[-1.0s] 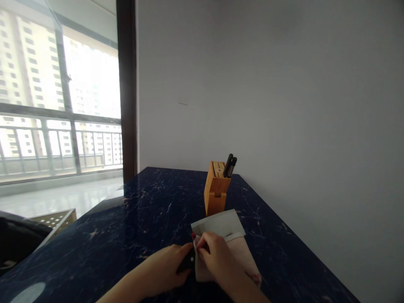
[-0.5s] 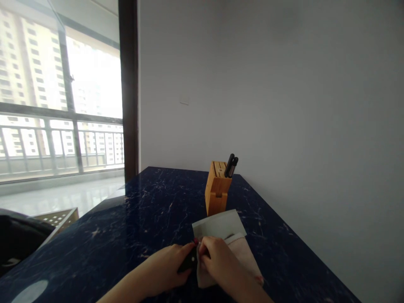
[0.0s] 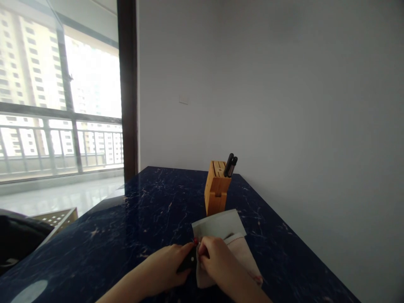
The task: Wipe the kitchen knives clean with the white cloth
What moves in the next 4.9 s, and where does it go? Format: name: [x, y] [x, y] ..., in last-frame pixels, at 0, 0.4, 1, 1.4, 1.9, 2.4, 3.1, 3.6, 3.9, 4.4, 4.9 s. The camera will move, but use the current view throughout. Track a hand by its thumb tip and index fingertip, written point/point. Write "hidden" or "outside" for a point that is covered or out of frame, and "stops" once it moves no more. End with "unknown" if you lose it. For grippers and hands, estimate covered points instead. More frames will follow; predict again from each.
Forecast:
white cloth with pink pattern: [234, 254] [233, 254] [234, 259] [234, 258] [235, 258] [235, 258] [235, 258] [235, 259] [235, 258] [237, 263] [236, 264]

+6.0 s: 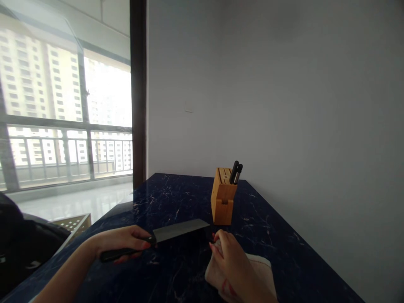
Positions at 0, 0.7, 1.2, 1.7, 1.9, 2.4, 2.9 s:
steel cleaver with black handle: [168, 233] [185, 206] [186, 212] [174, 224] [162, 216] [156, 219] [157, 223]
white cloth with pink pattern: [251, 274] [248, 271] [248, 271] [248, 271] [236, 280] [230, 252] [239, 248]
left hand: [153, 244]/[152, 252] [177, 228]/[183, 225] [194, 234]/[201, 231] [181, 223]/[178, 236] [172, 214]/[168, 229] [172, 217]/[167, 237] [177, 220]/[182, 237]
right hand: [216, 244]/[214, 244] [199, 251]/[199, 259] [198, 257]/[193, 264] [214, 261]/[212, 258] [232, 262]/[235, 253] [242, 260]/[234, 258] [221, 248]/[217, 244]

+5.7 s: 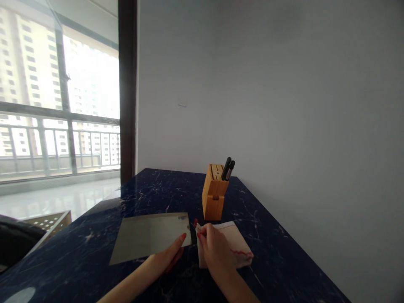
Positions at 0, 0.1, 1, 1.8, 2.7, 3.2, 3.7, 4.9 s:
right hand: [204, 233]/[202, 234] [203, 233]/[201, 235] [202, 235]/[199, 235] [209, 232]/[206, 234] [218, 228]/[215, 231] unknown

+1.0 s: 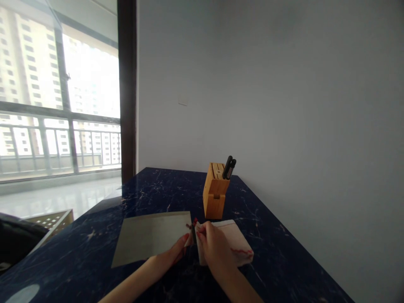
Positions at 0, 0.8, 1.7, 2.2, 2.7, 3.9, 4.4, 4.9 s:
left hand: [187, 233]/[186, 251] [187, 231]/[175, 261] [187, 233]/[177, 260] [186, 230]/[174, 260] [181, 228]/[183, 249] [182, 228]/[183, 253] unknown
right hand: [204, 233]/[200, 234] [210, 231]/[207, 232] [219, 227]/[216, 230] unknown

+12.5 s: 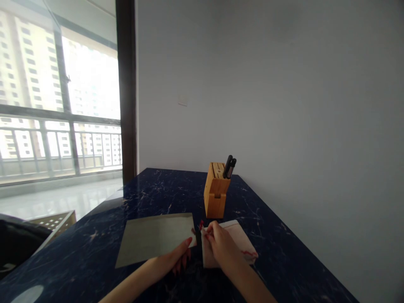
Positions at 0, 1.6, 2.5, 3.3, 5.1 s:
right hand: [211, 235]/[207, 233] [206, 234]/[203, 233] [220, 231]/[215, 229] [224, 228]/[222, 230] [213, 226]/[212, 215]

